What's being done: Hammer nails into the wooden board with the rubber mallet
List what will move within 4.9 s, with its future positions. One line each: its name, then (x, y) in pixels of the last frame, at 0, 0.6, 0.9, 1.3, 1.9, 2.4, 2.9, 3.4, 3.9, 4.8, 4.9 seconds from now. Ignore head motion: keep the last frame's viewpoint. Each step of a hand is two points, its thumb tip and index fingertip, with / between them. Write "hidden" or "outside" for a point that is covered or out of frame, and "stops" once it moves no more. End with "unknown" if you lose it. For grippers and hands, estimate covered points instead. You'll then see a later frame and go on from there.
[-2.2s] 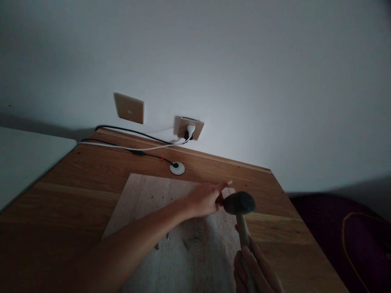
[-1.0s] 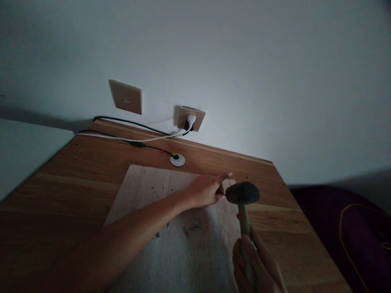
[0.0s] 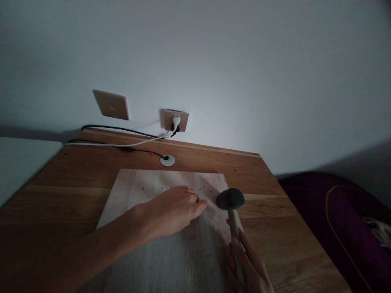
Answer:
rubber mallet with wooden handle: (232, 210) (231, 211) (231, 210) (232, 211) (232, 211) (231, 210) (231, 210) (227, 195) (214, 194) stops
small metal nail: hidden (195, 192) (203, 183) (202, 185) (202, 186) (202, 187) (203, 186) (201, 185) (200, 189) stops
left hand: (188, 210)/(195, 214) (196, 197)/(202, 201) (201, 184)/(206, 186) (199, 185)/(200, 188) (200, 186)/(201, 189) (200, 189)/(201, 191) (199, 188)/(204, 187) (198, 188)/(206, 178) stops
right hand: (230, 238)/(225, 229) (234, 237)/(229, 226) (236, 235)/(230, 227) (235, 234)/(227, 225) (234, 235)/(227, 225) (234, 235)/(227, 228) (232, 236)/(228, 226) (229, 220)/(222, 220) (211, 214)/(213, 226) stops

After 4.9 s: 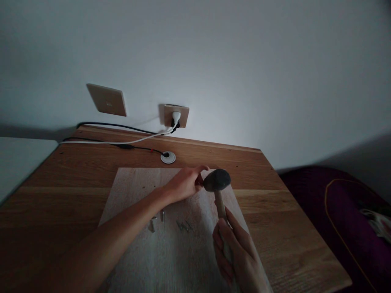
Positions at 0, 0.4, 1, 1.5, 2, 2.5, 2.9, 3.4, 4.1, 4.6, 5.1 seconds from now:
rubber mallet with wooden handle: (218, 192) (223, 191) (220, 192) (219, 192) (217, 193) (219, 192) (219, 192) (218, 192) (227, 212) stops
left hand: (199, 185)/(211, 174) (200, 185)/(211, 173) (200, 186)/(211, 173) (200, 186)/(210, 174) (198, 185)/(211, 175) (200, 186)/(211, 173) (200, 186)/(211, 171) (199, 185)/(211, 172) (193, 209)/(198, 218) (188, 219)/(194, 231) (195, 177)/(202, 180)
right hand: (217, 214)/(215, 223) (221, 216)/(216, 215) (217, 216)/(213, 215) (216, 215)/(212, 213) (214, 215)/(210, 215) (216, 216)/(212, 214) (214, 215)/(211, 213) (214, 214)/(212, 223) (230, 244)/(229, 232) (231, 241)/(226, 229) (232, 237)/(225, 227)

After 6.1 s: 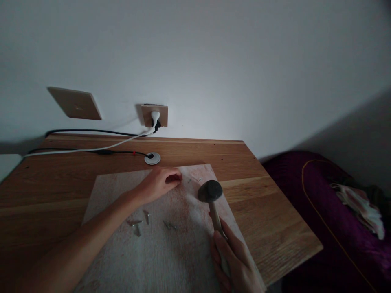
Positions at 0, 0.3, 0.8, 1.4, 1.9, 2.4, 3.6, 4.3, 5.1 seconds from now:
rubber mallet with wooden handle: (212, 203) (211, 204) (206, 195) (190, 188) stops
left hand: (177, 182)/(180, 184) (177, 182)/(180, 183) (178, 183)/(183, 174) (177, 187)/(185, 172) (177, 184)/(185, 172) (178, 185)/(185, 172) (177, 184)/(185, 172) (178, 184)/(184, 177) (177, 185)/(186, 171)
right hand: (214, 227)/(211, 219) (215, 228)/(212, 219) (209, 224)/(209, 213) (187, 209)/(188, 207) (192, 212)/(191, 206) (192, 211)/(191, 208) (189, 211)/(189, 212) (190, 212)/(191, 209) (190, 211)/(191, 212)

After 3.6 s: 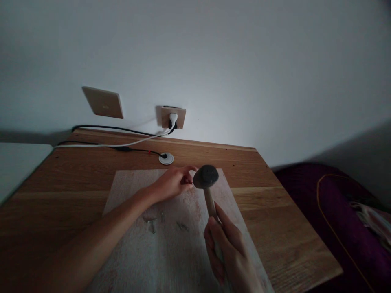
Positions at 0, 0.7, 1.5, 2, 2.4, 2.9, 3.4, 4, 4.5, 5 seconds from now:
rubber mallet with wooden handle: (207, 190) (208, 189) (208, 191) (207, 190) (206, 191) (217, 201) (217, 206) stops
left hand: (189, 186)/(199, 174) (191, 185)/(198, 179) (190, 186)/(199, 174) (189, 186)/(200, 175) (189, 187)/(200, 175) (189, 186)/(196, 173) (188, 233)/(198, 229) (187, 180)/(188, 186) (181, 181)/(180, 188) (182, 183)/(181, 190)
right hand: (207, 213)/(204, 215) (207, 214)/(204, 211) (207, 214)/(205, 215) (206, 214)/(203, 211) (206, 215)/(204, 208) (220, 228)/(219, 219) (222, 232)/(217, 223) stops

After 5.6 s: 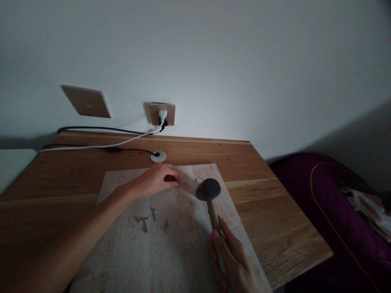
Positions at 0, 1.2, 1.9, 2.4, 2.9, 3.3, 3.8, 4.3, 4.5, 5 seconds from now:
rubber mallet with wooden handle: (210, 202) (186, 188) (185, 187) (253, 173) (186, 185) (186, 187) (186, 186) (183, 188) (188, 187) (199, 194)
left hand: (176, 183)/(178, 186) (170, 185)/(182, 173) (170, 186)/(181, 175) (173, 184)/(182, 170) (174, 184)/(182, 168) stops
right hand: (213, 226)/(211, 218) (184, 211)/(184, 205) (181, 210)/(182, 205) (235, 218)/(227, 186) (184, 211)/(185, 219) (183, 213)/(185, 221) (182, 213)/(184, 219) (181, 215)/(182, 217) (185, 214)/(184, 209) (200, 225)/(202, 215)

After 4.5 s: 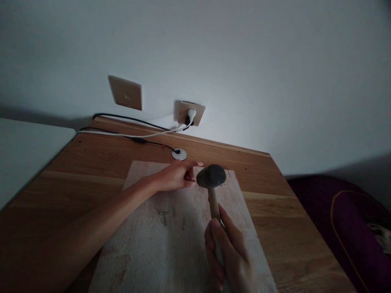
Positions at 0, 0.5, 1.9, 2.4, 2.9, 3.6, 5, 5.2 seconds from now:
rubber mallet with wooden handle: (212, 189) (220, 199) (218, 207) (219, 207) (218, 207) (218, 207) (196, 188) (199, 187)
left hand: (192, 183)/(204, 168) (193, 186)/(203, 168) (181, 178)/(184, 181) (179, 179)/(181, 184) (179, 179)/(180, 183) (184, 180)/(183, 185) (182, 184)/(190, 175) (183, 183)/(187, 177)
right hand: (210, 216)/(203, 210) (223, 230)/(219, 220) (223, 234)/(216, 224) (224, 234)/(219, 223) (224, 235)/(219, 223) (222, 235)/(219, 225) (193, 211)/(191, 205) (197, 211)/(194, 203)

